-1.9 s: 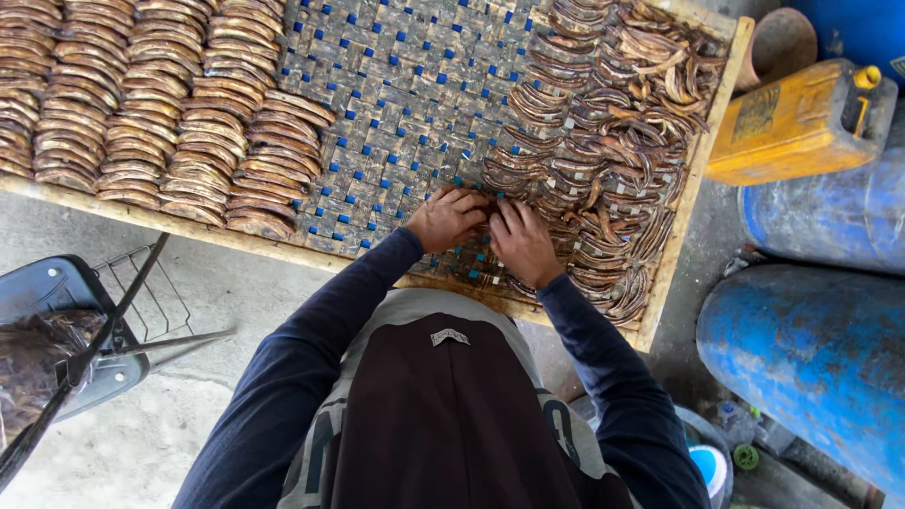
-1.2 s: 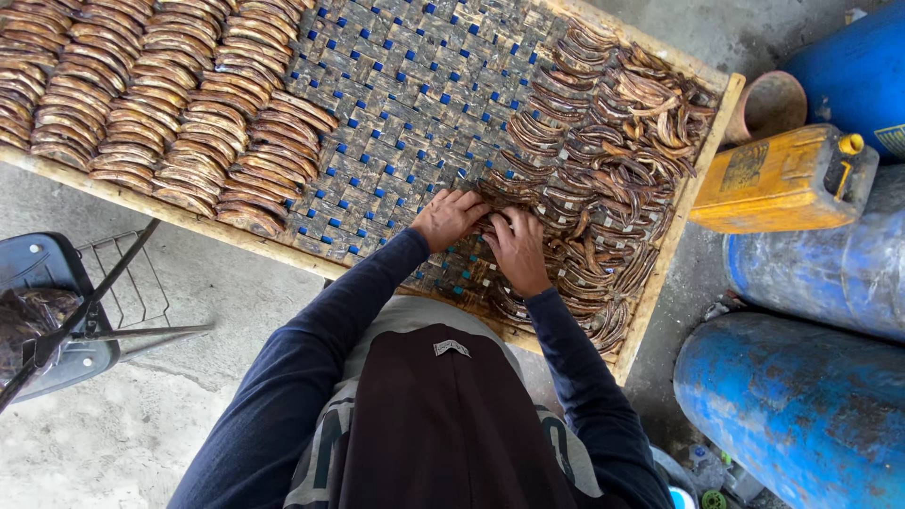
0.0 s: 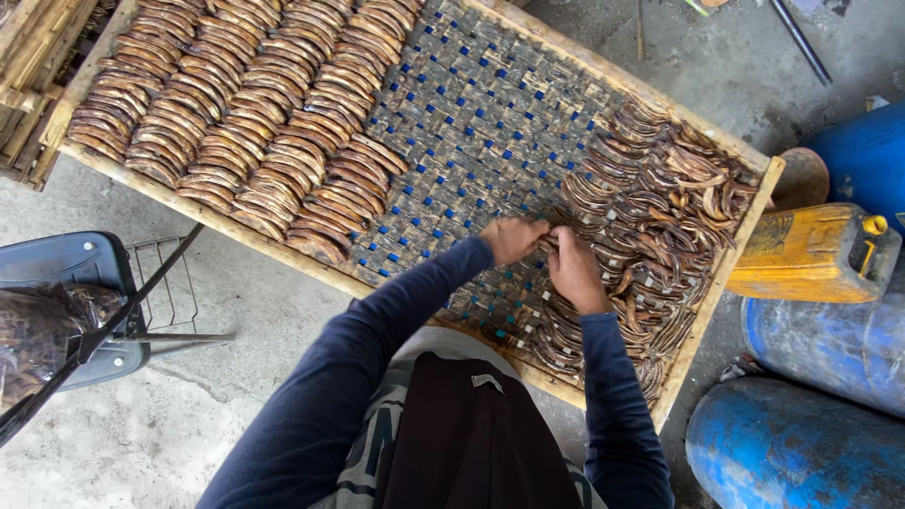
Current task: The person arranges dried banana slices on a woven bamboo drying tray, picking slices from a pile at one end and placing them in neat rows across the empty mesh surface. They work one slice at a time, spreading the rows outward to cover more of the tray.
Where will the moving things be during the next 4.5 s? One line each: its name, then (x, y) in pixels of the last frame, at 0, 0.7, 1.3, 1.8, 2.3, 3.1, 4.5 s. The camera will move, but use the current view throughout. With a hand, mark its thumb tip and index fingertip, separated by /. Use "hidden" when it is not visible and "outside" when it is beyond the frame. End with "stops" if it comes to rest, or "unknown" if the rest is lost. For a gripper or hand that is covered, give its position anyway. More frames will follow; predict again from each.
bunch of dried banana slices: (549, 238) (394, 134) (395, 124) (399, 125) (397, 121) stops
left hand: (535, 245)/(540, 233) (379, 141)/(402, 124) (389, 132)/(403, 106) (393, 133)/(402, 113) (384, 123)/(399, 108) (397, 114)/(408, 111) (385, 115)/(389, 113)
right hand: (552, 251)/(555, 231) (404, 141)/(411, 124) (407, 139)/(419, 120) (415, 144)/(421, 126) (406, 141)/(419, 123) (403, 124)/(414, 116) (422, 123)/(414, 112)

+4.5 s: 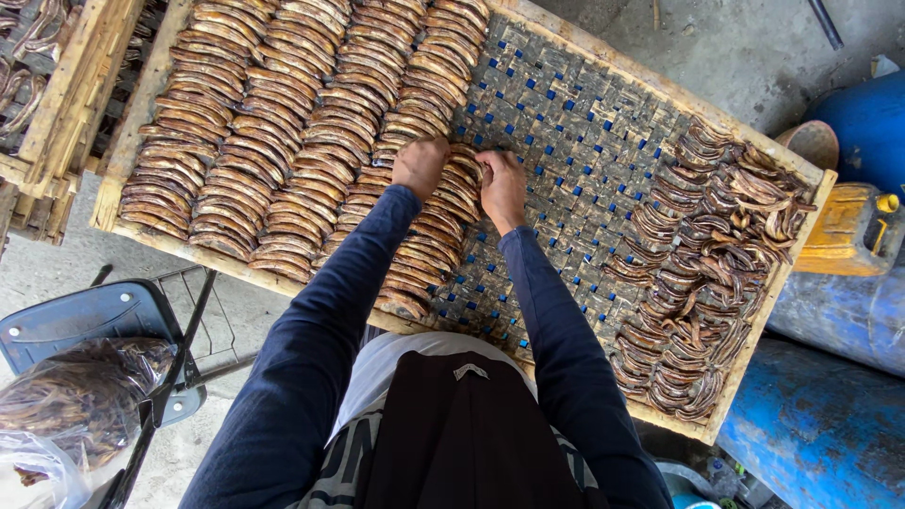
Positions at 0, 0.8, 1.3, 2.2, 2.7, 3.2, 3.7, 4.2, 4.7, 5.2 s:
bunch of dried banana slices: (629, 270) (629, 270) (629, 270) (629, 270) (629, 270) (631, 254) (647, 238) (643, 230) (556, 179) (477, 142)
left hand: (439, 148)/(442, 144) (440, 154)/(454, 146) (458, 151)/(460, 141) (445, 151)/(453, 146) (517, 262)/(528, 252) (594, 266)/(604, 254) (612, 248)/(619, 234) (613, 233)/(621, 222) (530, 169)/(535, 160) (456, 131)/(466, 119)
right hand: (484, 159)/(476, 148) (481, 176)/(475, 163) (478, 183)/(473, 175) (485, 192)/(486, 180) (608, 296)/(632, 262) (615, 269)/(624, 255) (618, 256)/(623, 240) (628, 243)/(632, 230) (543, 185)/(553, 169) (481, 149)/(486, 137)

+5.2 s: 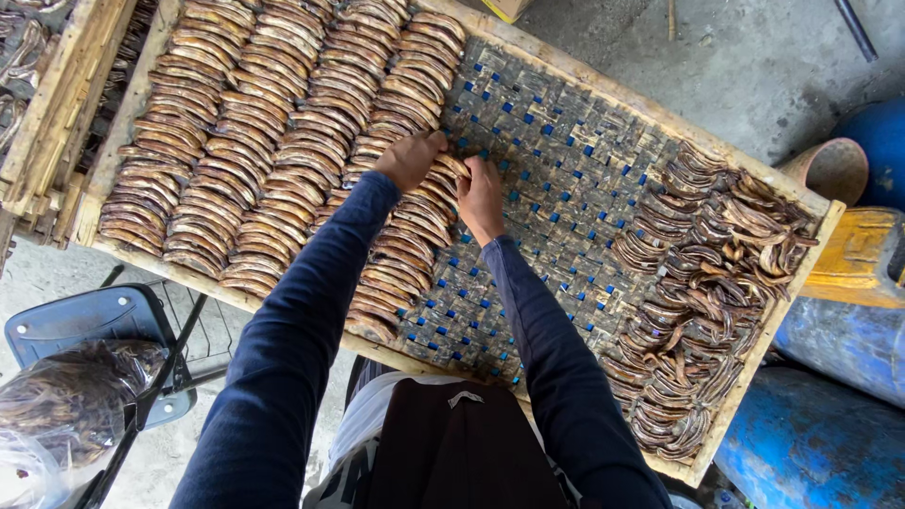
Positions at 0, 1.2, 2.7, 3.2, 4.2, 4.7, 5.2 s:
bunch of dried banana slices: (638, 253) (638, 253) (638, 253) (639, 242) (659, 209) (575, 192) (457, 131)
left hand: (435, 152)/(446, 140) (440, 140)/(442, 132) (567, 256)/(581, 243) (602, 249)/(610, 240) (623, 220)/(636, 211) (556, 184)/(555, 180) (444, 127)/(453, 107)
right hand: (460, 171)/(465, 159) (478, 157)/(480, 154) (619, 281)/(642, 249) (612, 267)/(628, 244) (644, 236)/(648, 217) (570, 199)/(576, 191) (466, 135)/(469, 121)

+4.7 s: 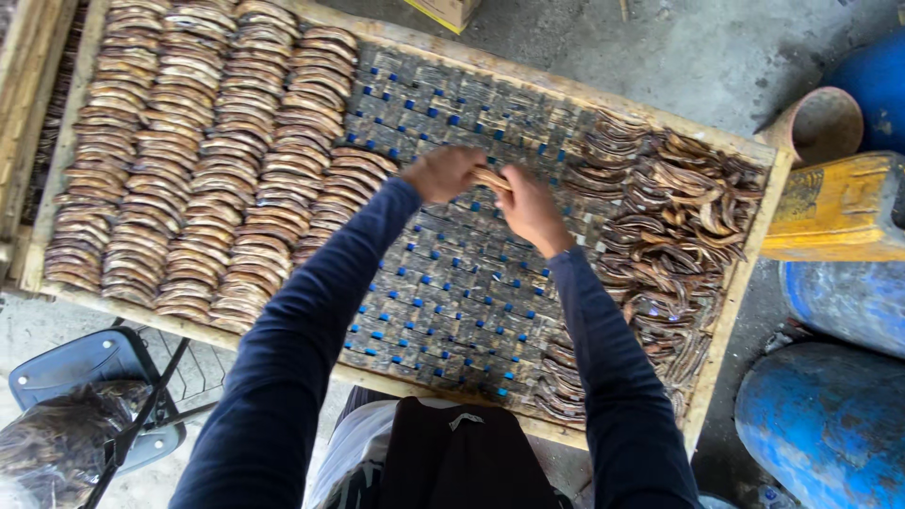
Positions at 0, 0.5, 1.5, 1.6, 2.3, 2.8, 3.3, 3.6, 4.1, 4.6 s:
bunch of dried banana slices: (489, 178) (365, 136) (383, 140) (385, 136) (381, 128) stops
bunch of dried banana slices: hidden hidden hidden hidden hidden (576, 174) (576, 174) (576, 174) (576, 174) (599, 168)
left hand: (479, 174)/(479, 170) (358, 135)/(365, 114) (372, 129)/(378, 119) (371, 131)/(376, 118) (378, 120)/(376, 107) (381, 124)/(374, 104) (369, 135)/(363, 117) (361, 126)/(360, 117) (437, 165)/(440, 154) (576, 192)/(590, 163)
right hand: (497, 187)/(502, 178) (385, 140)/(386, 125) (406, 148)/(414, 137) (407, 138)/(413, 128) (401, 134)/(405, 122) (406, 133)/(405, 123) (400, 140)/(405, 127) (402, 136)/(401, 131) (561, 205)/(583, 176) (592, 192)/(604, 170)

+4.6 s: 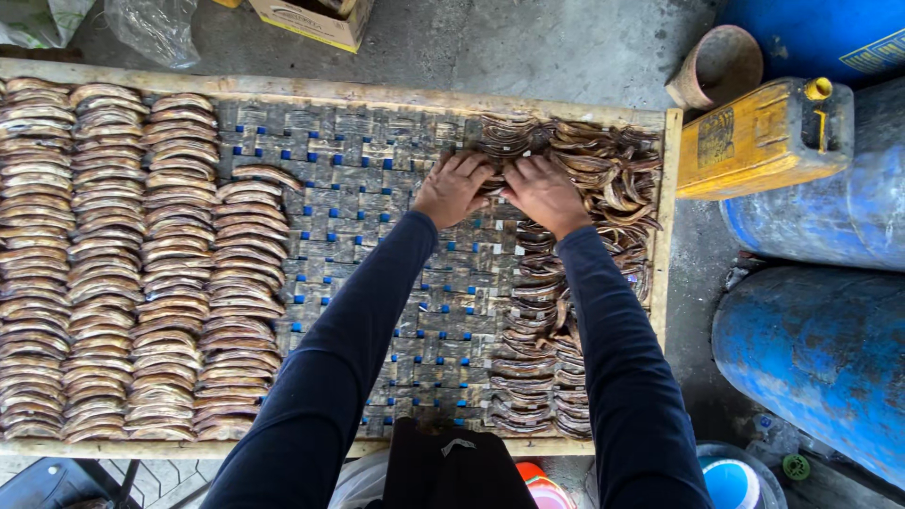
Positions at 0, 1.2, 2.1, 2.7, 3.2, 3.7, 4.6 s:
bunch of dried banana slices: (259, 184) (259, 184) (263, 179) (286, 182) hidden hidden hidden
bunch of dried banana slices: (492, 177) (478, 154) (168, 172) (208, 153) (247, 146) (252, 152) (250, 153)
left hand: (488, 198)/(493, 167) (478, 163)/(480, 136) (197, 189)/(196, 184) (234, 165)/(234, 161) (257, 159)/(254, 141) (258, 160)/(252, 141) (240, 153)/(237, 142)
right hand: (505, 194)/(510, 169) (504, 160)/(497, 143) (302, 169)/(288, 165) (315, 181)/(282, 168) (291, 154)/(291, 135) (293, 155)/(289, 142) (289, 156)/(287, 146)

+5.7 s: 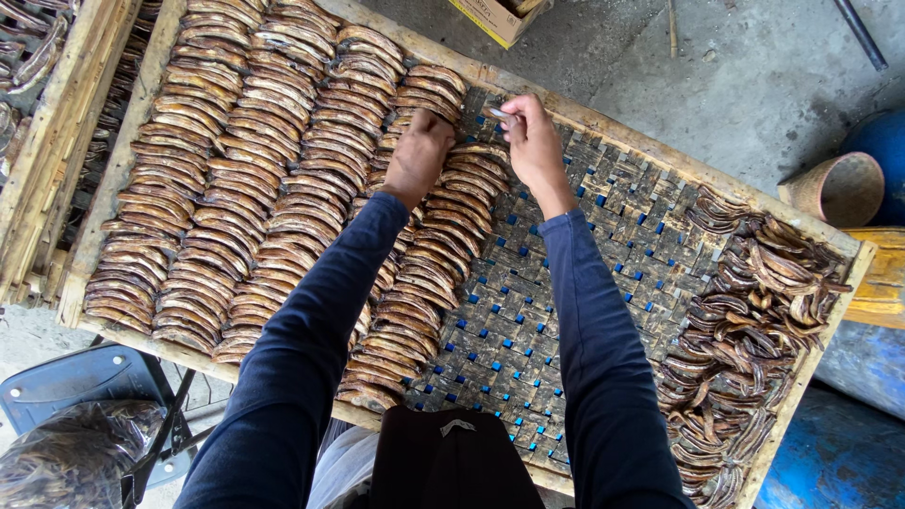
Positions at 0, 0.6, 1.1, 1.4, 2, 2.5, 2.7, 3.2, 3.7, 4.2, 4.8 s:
small dried banana piece: (501, 116) hidden hidden hidden (493, 126) (486, 91) stops
bunch of dried banana slices: (718, 212) (718, 212) (718, 212) (718, 212) (718, 212) (718, 212) (718, 212) (718, 212) (707, 210) (692, 209) (700, 220)
left hand: (451, 131)/(456, 123) (459, 141)/(464, 131) (456, 139)/(460, 134) (436, 127)/(445, 116) (408, 191)/(407, 184) (320, 299)/(316, 294) (334, 302)/(331, 296) (519, 289)/(528, 278) (675, 222)/(714, 186) (665, 218)/(688, 196) (675, 216)/(696, 205)
right hand: (508, 115)/(505, 107) (496, 139)/(494, 132) (507, 148)/(499, 140) (518, 144)/(514, 135) (501, 129)/(500, 121) (494, 88)/(495, 83) (504, 100)/(510, 84) (662, 260)/(695, 231) (669, 229)/(707, 190) (664, 227)/(693, 198) (675, 228)/(694, 204)

